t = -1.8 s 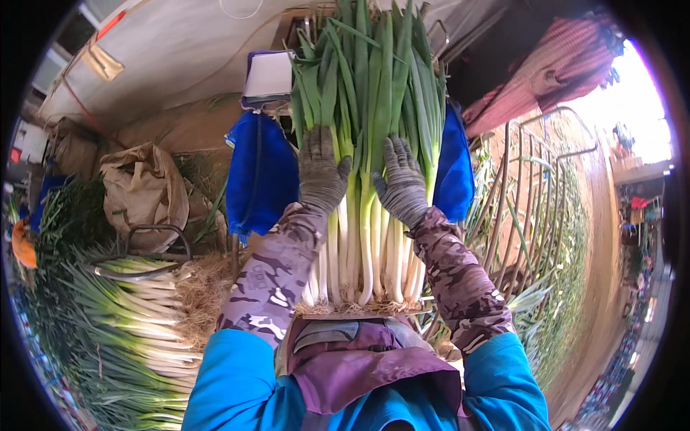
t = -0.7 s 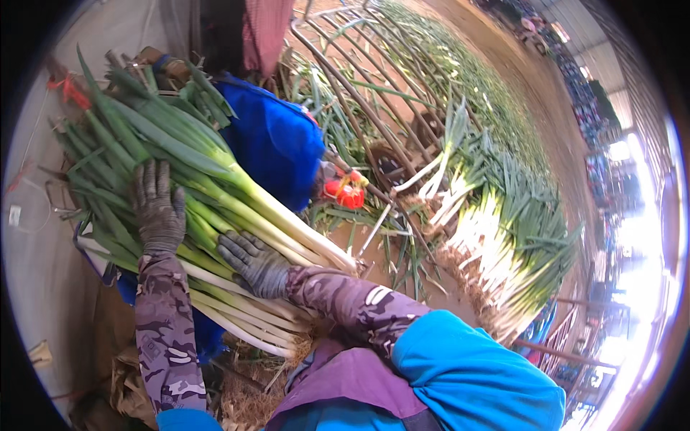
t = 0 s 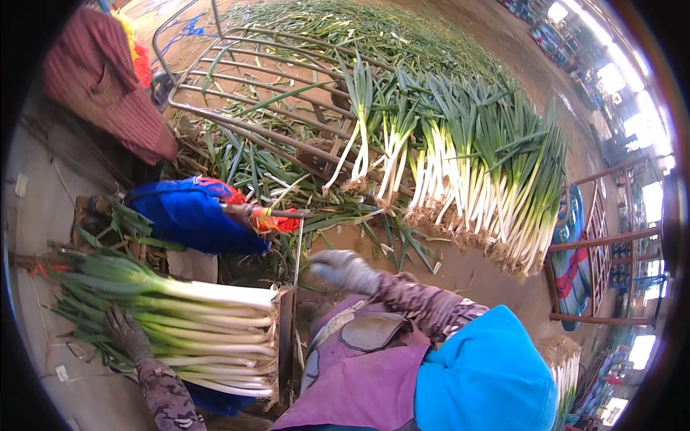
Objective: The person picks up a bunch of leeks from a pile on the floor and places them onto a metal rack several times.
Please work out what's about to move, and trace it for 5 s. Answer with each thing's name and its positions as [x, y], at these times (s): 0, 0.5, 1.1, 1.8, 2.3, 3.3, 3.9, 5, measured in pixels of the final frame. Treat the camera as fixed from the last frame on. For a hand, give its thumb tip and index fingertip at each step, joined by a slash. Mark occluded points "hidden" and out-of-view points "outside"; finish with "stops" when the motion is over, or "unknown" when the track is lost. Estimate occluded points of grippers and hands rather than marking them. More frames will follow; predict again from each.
bunch of leeks: [360, 121] [360, 121] [360, 121] [333, 119] [346, 132] [364, 130] [363, 124] [352, 96]
left hand: [126, 315]/[112, 306] [242, 268]/[232, 259] [356, 183]/[345, 184] [315, 174]/[310, 170] [344, 190]/[340, 189] [374, 171]/[366, 167] [364, 167]/[357, 167] [337, 124]/[331, 132]
right hand: [312, 271]/[309, 264] [396, 216]/[396, 221] [394, 190]/[394, 194] [404, 182]/[409, 180] [374, 148]/[380, 147] [387, 173]/[398, 171] [380, 138]/[378, 140] [386, 147]/[386, 149]

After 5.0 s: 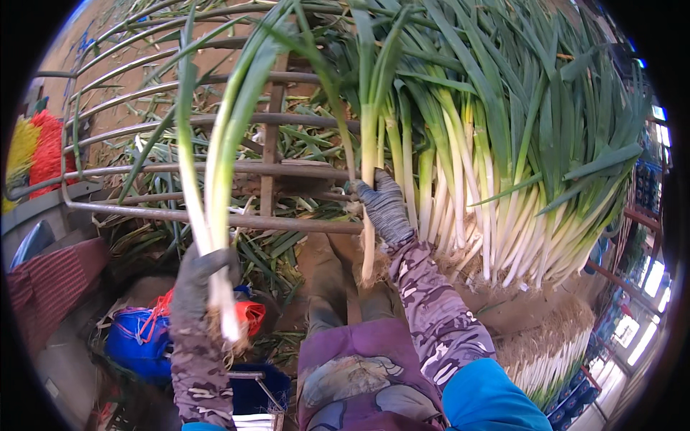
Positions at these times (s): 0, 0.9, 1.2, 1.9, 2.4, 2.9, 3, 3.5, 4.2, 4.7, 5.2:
bunch of leeks: [213, 183] [266, 173] [276, 179] [347, 217] [358, 244] [276, 152] [271, 165] [313, 200] [544, 220] [519, 211] [511, 209]
left hand: [225, 251]/[229, 243] [302, 256]/[305, 246] [309, 287]/[306, 273] [355, 311]/[358, 307] [378, 322]/[371, 305] [314, 258]/[310, 251] [299, 252]/[297, 249] [344, 344]/[350, 323] [526, 312]/[520, 304] [523, 271]/[516, 257] [515, 277]/[507, 261]
right hand: [355, 180]/[356, 177] [317, 197]/[321, 208] [286, 216]/[286, 212] [349, 267]/[340, 259] [367, 279]/[356, 251] [372, 190]/[374, 176] [376, 184]/[380, 170] [301, 245]/[298, 223] [565, 277]/[563, 253] [527, 266]/[530, 258] [525, 258]/[527, 249]

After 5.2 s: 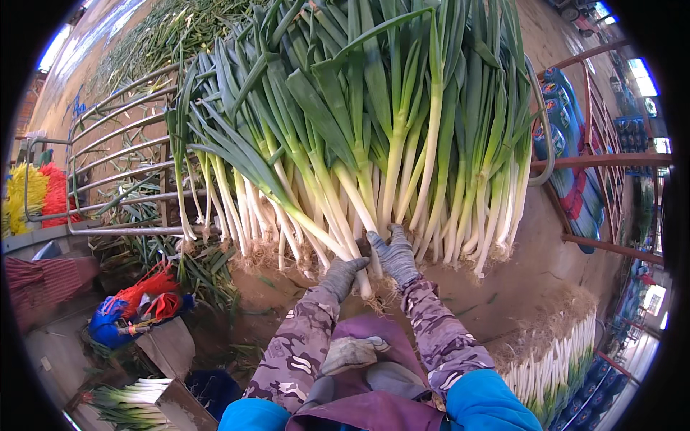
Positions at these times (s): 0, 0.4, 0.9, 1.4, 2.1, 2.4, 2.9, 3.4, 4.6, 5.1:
bunch of leeks: [320, 185] [333, 188] [290, 226] [206, 373] outside outside outside outside outside outside
left hand: [366, 261]/[363, 246] [376, 253]/[370, 249] [336, 321]/[328, 292] [314, 385]/[283, 333] outside/[151, 418] outside/[116, 419] outside/[180, 422] [172, 422]/[170, 417] [158, 422]/[166, 430] [157, 417]/[162, 426]
right hand: [370, 236]/[390, 228] [371, 221]/[386, 213] [333, 277]/[322, 269] [309, 307]/[292, 294] [139, 406]/[138, 388] [104, 409]/[105, 402] [162, 424]/[170, 419] [163, 424]/[159, 414] [127, 412]/[123, 409] unknown

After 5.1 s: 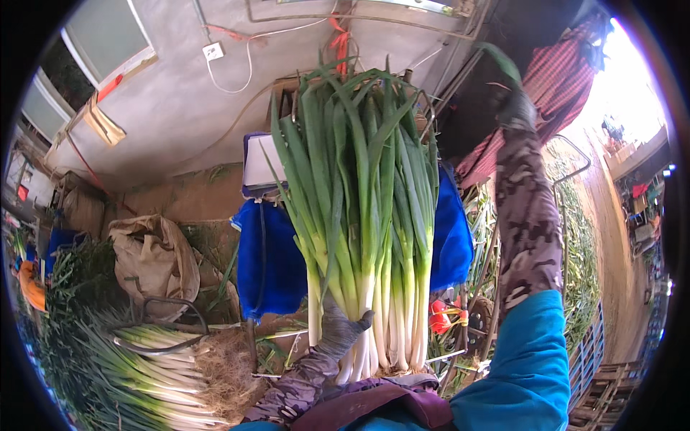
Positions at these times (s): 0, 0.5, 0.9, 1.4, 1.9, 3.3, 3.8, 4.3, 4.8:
bunch of leeks: [345, 226] [358, 216] [351, 240] [355, 252] [380, 234] stops
left hand: [372, 314]/[327, 282] [381, 312]/[342, 281] [343, 307]/[325, 287] [364, 307]/[368, 284] [362, 302]/[378, 286] [297, 205]/[274, 189] [321, 203]/[296, 183] [327, 256]/[310, 225] [395, 374]/[407, 352]
right hand: [500, 84]/[495, 88] [336, 263]/[341, 250] [300, 188]/[296, 168] [370, 334]/[386, 315] [359, 333]/[367, 322] [335, 238]/[358, 199] [338, 235]/[363, 202] [415, 344]/[435, 324] [403, 408]/[409, 398]

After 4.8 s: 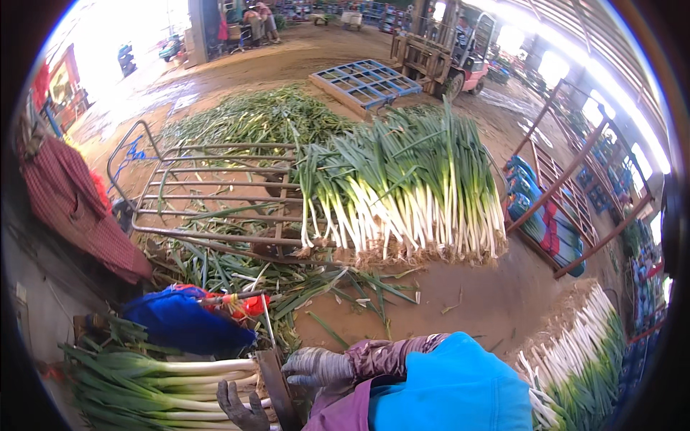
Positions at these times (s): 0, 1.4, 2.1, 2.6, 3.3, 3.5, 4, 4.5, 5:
left hand: [254, 393]/[230, 384] [399, 279]/[396, 272] [416, 261]/[409, 256] [445, 245]/[437, 246] [458, 227]/[449, 226] [451, 220]/[447, 222] [452, 211]/[446, 220] [461, 224]/[451, 225] [451, 225]/[441, 227]
right hand: [292, 380]/[287, 371] [430, 269]/[427, 266] [466, 231]/[464, 230] [461, 223]/[463, 221] [458, 217]/[457, 219] [461, 208]/[458, 211] [463, 201]/[459, 206] [463, 202]/[457, 206] [449, 236]/[455, 233]

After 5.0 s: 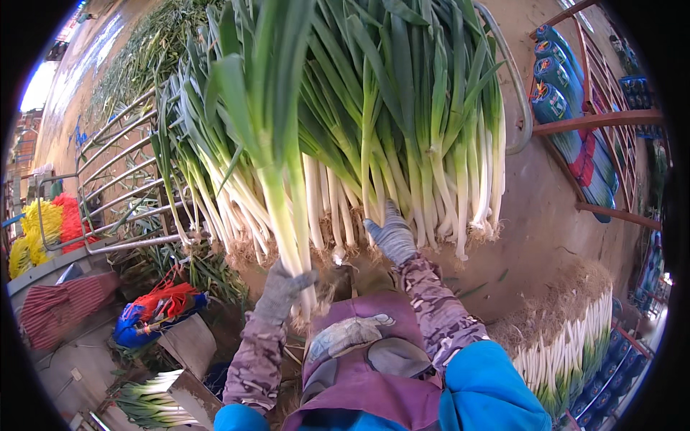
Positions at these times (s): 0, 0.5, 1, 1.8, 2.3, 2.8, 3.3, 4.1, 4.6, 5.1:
bunch of leeks: [280, 178] [286, 192] [282, 209] [220, 259] [257, 225] [278, 215] [329, 198] [326, 196] [324, 192] [319, 171]
single thick leek: [436, 156] [436, 156] [436, 156] [436, 156] [436, 156] [436, 156] [436, 156] [462, 141] [466, 126] [456, 138]
single thin leek: [367, 140] [367, 140] [323, 188] [370, 172] [369, 136] [369, 136] [369, 136] [369, 136] hidden hidden
left hand: [318, 278]/[310, 263] [316, 272]/[310, 261] [311, 283]/[321, 259] [276, 333]/[299, 312] [293, 309]/[304, 301] [302, 310]/[310, 303] [311, 314]/[341, 286] [307, 312]/[345, 292] [313, 315]/[350, 294] [307, 310]/[336, 285]
right hand: [368, 222]/[391, 202] [367, 217]/[390, 205] [327, 254]/[322, 240] [361, 217]/[368, 210] [399, 204]/[412, 196] [377, 231]/[395, 222] [341, 266]/[337, 228] [445, 146]/[461, 128] [453, 113]/[449, 112] [438, 147]/[421, 144]

